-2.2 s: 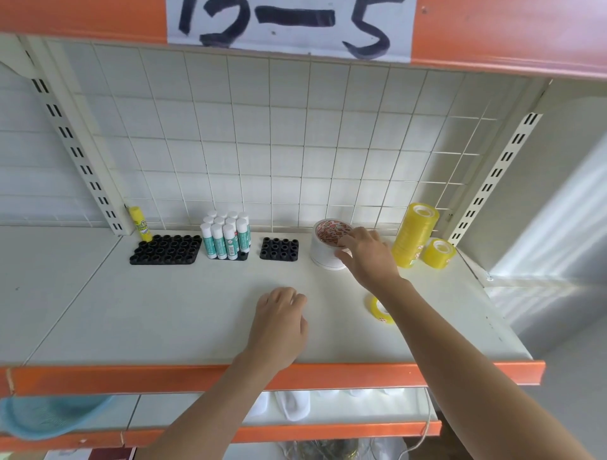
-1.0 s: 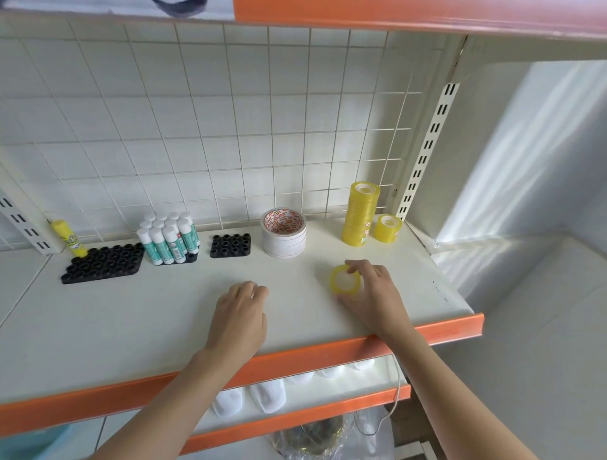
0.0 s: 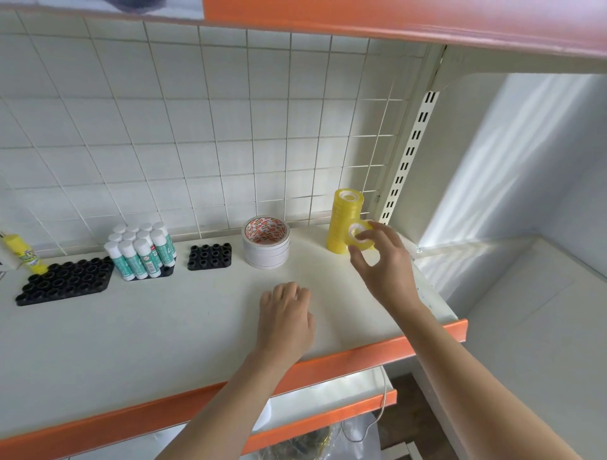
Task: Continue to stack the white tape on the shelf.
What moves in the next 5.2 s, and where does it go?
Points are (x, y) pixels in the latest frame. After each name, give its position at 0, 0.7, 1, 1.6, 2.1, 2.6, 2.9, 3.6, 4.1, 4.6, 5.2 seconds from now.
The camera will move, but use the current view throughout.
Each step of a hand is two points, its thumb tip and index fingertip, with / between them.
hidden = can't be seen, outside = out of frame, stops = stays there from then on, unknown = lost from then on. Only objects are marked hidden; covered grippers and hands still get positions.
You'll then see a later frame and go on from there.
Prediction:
small yellow tape roll: (360, 234) (353, 189) stops
left hand: (301, 312)/(303, 309) (301, 313)/(304, 309) (301, 312)/(304, 309) (301, 311)/(304, 309) (300, 312)/(303, 310) (292, 278)/(292, 284) (228, 258)/(237, 268) unknown
right hand: (351, 250)/(359, 241) (344, 196)/(352, 190) (342, 198)/(352, 195) (344, 199)/(352, 194) (343, 198)/(352, 194) (342, 211)/(348, 189) (304, 224)/(317, 181) unknown

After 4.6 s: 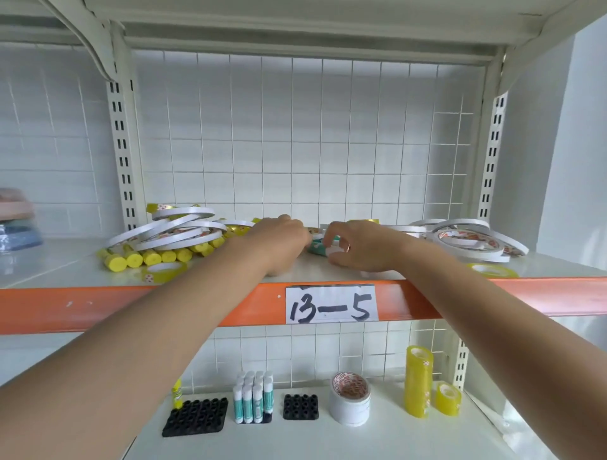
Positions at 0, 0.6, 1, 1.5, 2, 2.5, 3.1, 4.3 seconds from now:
white and green glue stick: hidden (333, 234) (319, 215) (258, 427) outside (280, 454) (277, 451) (269, 403)
white and green glue stick: hidden (308, 216) (257, 196) (166, 452) outside outside (255, 454) (256, 459)
left hand: (284, 239)/(295, 247) (309, 215)/(303, 207) (266, 167)/(249, 160) (179, 435)/(160, 430) outside/(239, 451) outside/(252, 454) outside outside
right hand: (330, 254)/(326, 245) (339, 223)/(339, 227) (326, 195)/(333, 175) (246, 422)/(265, 402) outside (280, 449)/(276, 435) (271, 446)/(274, 428) (278, 398)/(269, 391)

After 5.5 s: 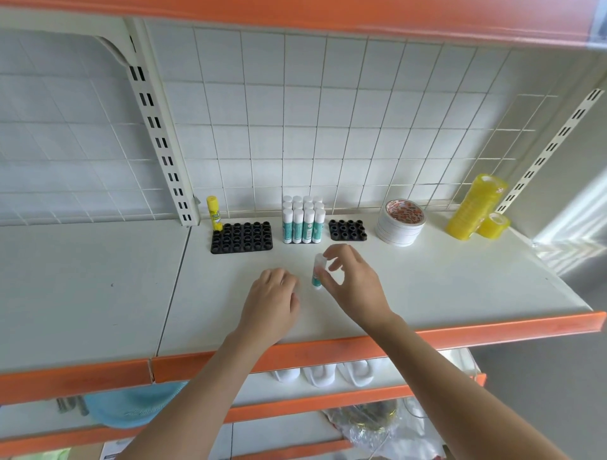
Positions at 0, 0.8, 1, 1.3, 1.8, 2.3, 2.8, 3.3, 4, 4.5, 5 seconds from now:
white and green glue stick: (318, 271) (337, 217) (337, 215) stops
left hand: (287, 299)/(291, 293) (290, 295)/(292, 292) (288, 295)/(291, 293) (289, 295)/(291, 293) (288, 295)/(290, 293) (289, 294)/(290, 293) (298, 283)/(299, 281) (541, 227)/(514, 233) outside outside outside
right hand: (316, 265)/(325, 259) (345, 210)/(349, 209) (344, 209)/(348, 211) (357, 214)/(342, 200) (357, 214)/(336, 193) (356, 220)/(337, 192) (365, 240)/(365, 209) (586, 209)/(582, 160) outside outside outside

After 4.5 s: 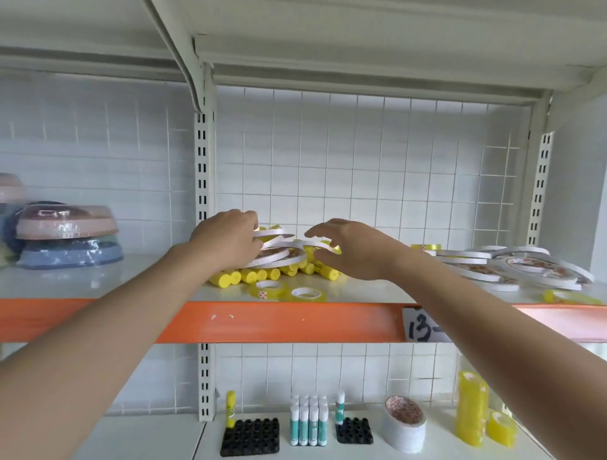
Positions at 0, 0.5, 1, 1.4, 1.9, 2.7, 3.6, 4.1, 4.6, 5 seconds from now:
thin white tape roll: (273, 232) (270, 236) (276, 242) (288, 244) (297, 230) (341, 230) (470, 388) outside outside outside
thin white tape roll: (251, 248) (251, 248) (244, 250) (228, 261) (265, 246) (296, 220) (342, 377) outside outside outside
small yellow tape roll: (256, 236) (256, 236) (272, 233) (285, 235) (293, 245) (293, 245) (293, 245) (293, 245) hidden hidden
left hand: (258, 237)/(254, 228) (250, 234)/(258, 234) (250, 236)/(271, 228) (266, 229)/(282, 232) (263, 237)/(257, 226) (293, 230)/(297, 218) (347, 443)/(380, 422) outside outside outside
right hand: (314, 249)/(305, 234) (288, 243)/(278, 235) (302, 239)/(296, 242) (311, 244)/(306, 243) (316, 240)/(314, 239) (354, 244)/(354, 239) (484, 438)/(479, 426) outside outside outside

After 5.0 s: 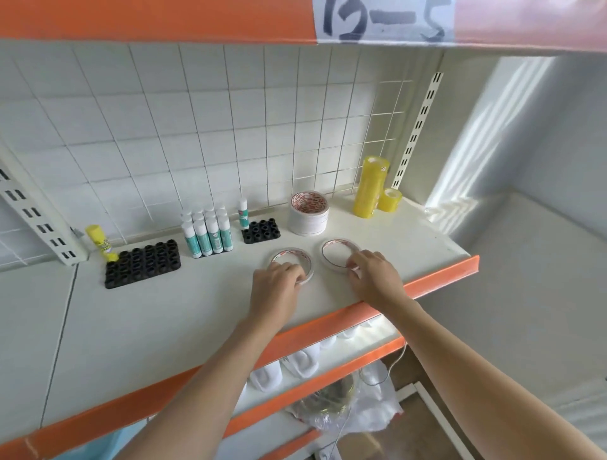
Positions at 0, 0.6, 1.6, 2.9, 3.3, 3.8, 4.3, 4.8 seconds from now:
thin white tape roll: (340, 253) (360, 232) (311, 198) (311, 199) (311, 199) hidden hidden hidden
thin white tape roll: (290, 267) (314, 258) (313, 257) (311, 258) (334, 223) (308, 195) stops
left hand: (290, 293)/(297, 287) (302, 275)/(304, 272) (283, 286)/(283, 286) (281, 295)/(282, 286) stops
right hand: (352, 269)/(351, 265) (361, 249)/(362, 247) (312, 213)/(316, 211) (316, 280)/(320, 271) (333, 240)/(338, 240) (312, 203)/(313, 203) (307, 205)/(308, 205) (306, 208)/(310, 204)

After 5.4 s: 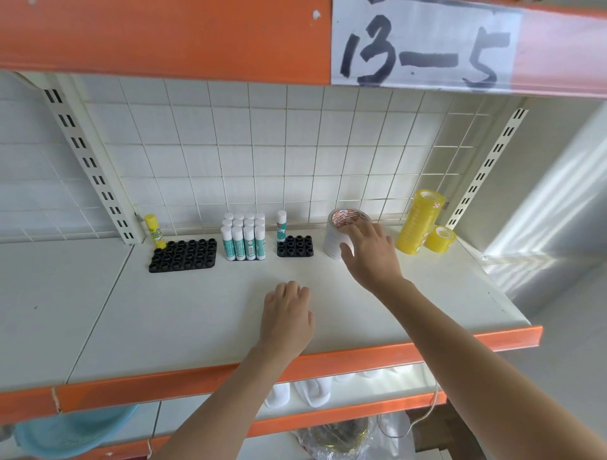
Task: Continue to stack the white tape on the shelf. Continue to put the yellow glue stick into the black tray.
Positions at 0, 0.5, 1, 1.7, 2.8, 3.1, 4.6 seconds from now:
left hand: (300, 317)/(302, 310) (289, 275)/(285, 278) (226, 240)/(232, 233) unknown
right hand: (345, 243)/(346, 230) (329, 255)/(328, 229) (270, 248)/(271, 203) unknown

